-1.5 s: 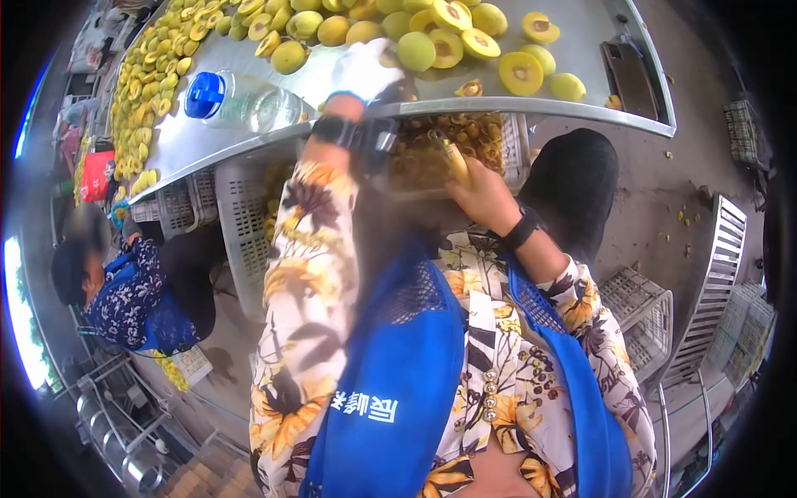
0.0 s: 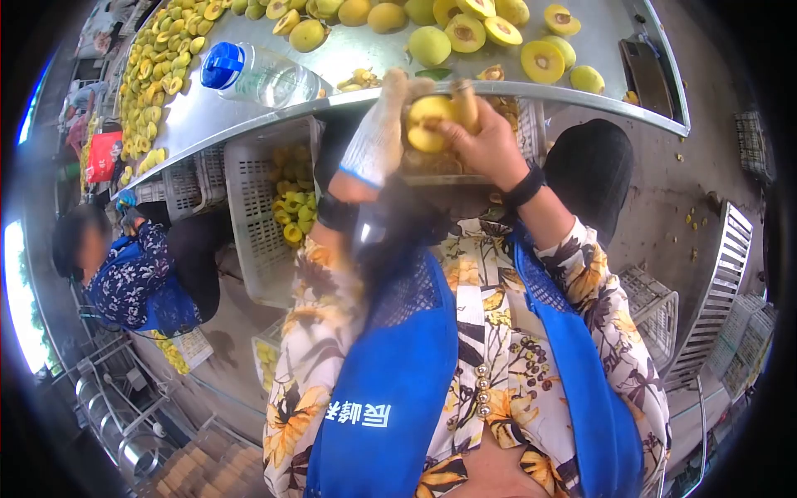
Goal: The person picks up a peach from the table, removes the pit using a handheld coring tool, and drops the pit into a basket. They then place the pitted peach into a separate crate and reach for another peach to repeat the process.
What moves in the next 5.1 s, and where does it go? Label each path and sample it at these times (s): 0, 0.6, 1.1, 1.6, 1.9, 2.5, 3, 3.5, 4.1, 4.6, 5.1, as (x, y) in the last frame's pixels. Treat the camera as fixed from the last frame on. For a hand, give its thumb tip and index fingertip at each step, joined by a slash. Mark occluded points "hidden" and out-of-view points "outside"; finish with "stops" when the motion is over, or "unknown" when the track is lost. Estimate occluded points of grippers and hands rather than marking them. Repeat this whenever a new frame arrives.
wooden-handled coring tool: (464, 102) (440, 125) (440, 144) (437, 149) (436, 151) (420, 157) (452, 139) (450, 111) (447, 130) (444, 144) (447, 149)
orange-yellow peach half: (430, 123) (414, 106) (435, 117) (428, 119) (431, 121) (407, 117) hidden hidden hidden hidden hidden
pale green peach half: (430, 46) (430, 46) (430, 46) (430, 46) (430, 46) (430, 46) (430, 46) (412, 81) (439, 102) (438, 112) (449, 115)
left hand: (390, 76)/(430, 93) (378, 89)/(405, 83) (417, 82)/(429, 88) (405, 84)/(427, 96) (414, 85)/(435, 98) (374, 95)/(392, 98) (425, 45)/(404, 28) (391, 63)/(402, 59) (413, 76)/(429, 78) (415, 78)/(432, 89) (429, 86)/(440, 95)
right hand: (442, 119)/(451, 100) (437, 155)/(453, 138) (443, 170)/(452, 159) (431, 184)/(430, 173) (432, 187)/(428, 179) (427, 200)/(415, 192) (445, 166)/(446, 161) (445, 138)/(458, 124) (451, 157)/(462, 145) (440, 163)/(446, 155) (442, 180)/(444, 174)

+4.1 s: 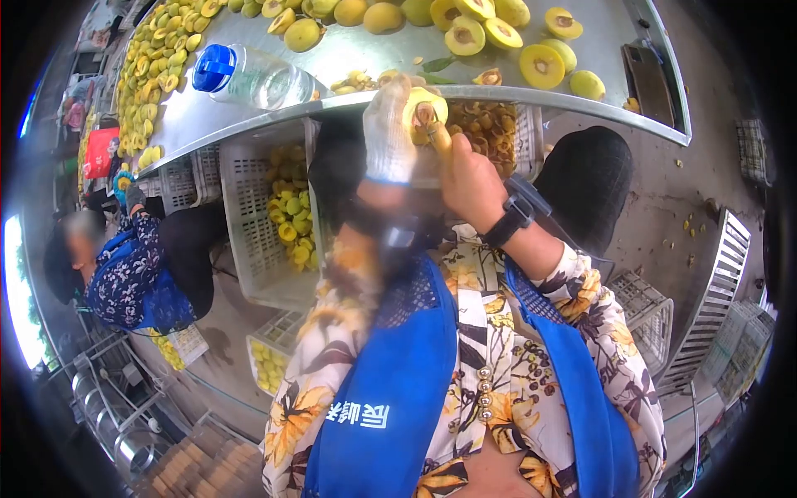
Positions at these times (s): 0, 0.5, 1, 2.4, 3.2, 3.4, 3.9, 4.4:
wooden-handled coring tool: (440, 136) (437, 149) (439, 156) (517, 130) (462, 127) (447, 132) (445, 143) (443, 156)
yellow-green peach half: (464, 36) (464, 36) (464, 36) (474, 32) (426, 117) (429, 111) (432, 117) (440, 124)
left hand: (403, 82)/(421, 83) (406, 83)/(424, 94) (422, 91)/(433, 100) (486, 49)/(471, 27) (393, 90)/(417, 90) (397, 85)/(418, 84) (415, 85)/(430, 90) (422, 91)/(435, 101)
right hand: (443, 164)/(455, 151) (431, 169)/(438, 161) (433, 188)/(435, 181) (500, 143)/(504, 128) (447, 149)/(467, 131) (443, 158)/(461, 145) (440, 169)/(453, 157) (439, 180)/(444, 169)

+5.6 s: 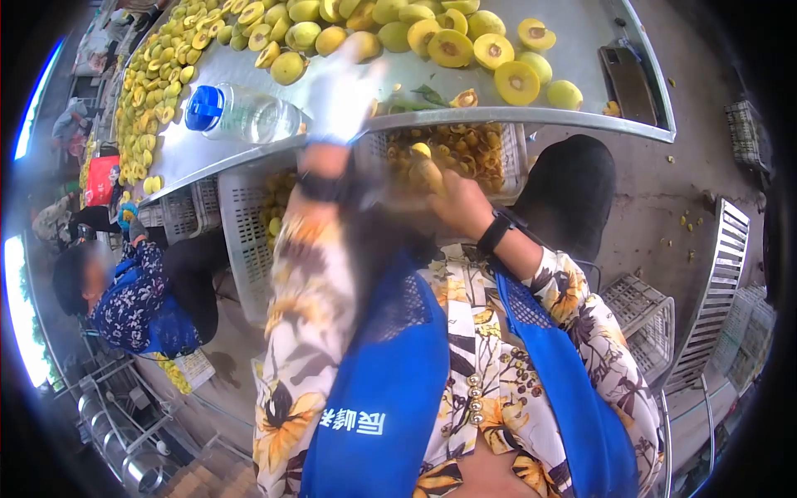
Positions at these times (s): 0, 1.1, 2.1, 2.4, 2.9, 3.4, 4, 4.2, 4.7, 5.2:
wooden-handled coring tool: (427, 169) (459, 144) (431, 166) (428, 177) (424, 181) (423, 189) (428, 192) (449, 184) (430, 132) (425, 156)
yellow-green peach half: (450, 49) (412, 155) (413, 155) (415, 162) (416, 158) (423, 160) hidden hidden hidden hidden
orange-yellow peach half: (364, 46) (364, 46) (364, 46) (364, 46) (364, 46) (364, 46) (364, 46) (372, 61) (397, 110) (415, 131)
left hand: (384, 69)/(364, 49) (379, 128)/(407, 128) (375, 124)/(403, 123) (399, 117)/(420, 135) (394, 125)/(412, 133) (400, 123)/(422, 131) (354, 58)/(336, 39) (386, 49)/(372, 28) (365, 90)/(394, 88) (393, 102)/(416, 105)
right hand: (432, 197)/(444, 186) (439, 166)/(442, 158) (430, 193)/(445, 178) (436, 200)/(443, 191) (422, 207)/(428, 198) (423, 224)/(417, 217) (429, 208)/(433, 195) (445, 202)/(452, 191) (435, 162)/(448, 147) (433, 183)/(443, 171)

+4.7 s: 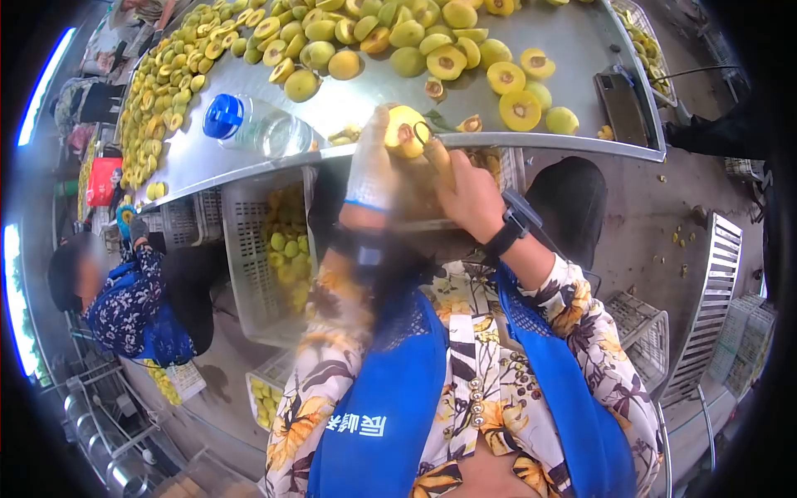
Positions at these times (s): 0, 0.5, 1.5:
wooden-handled coring tool: (435, 152) (430, 175) (419, 202)
orange-yellow peach half: (405, 131) (420, 151) (368, 154)
left hand: (377, 110)/(403, 110) (403, 123)/(422, 127) (339, 137)/(368, 137)
right hand: (439, 180)/(451, 167) (437, 200)/(446, 189) (430, 234)/(415, 224)

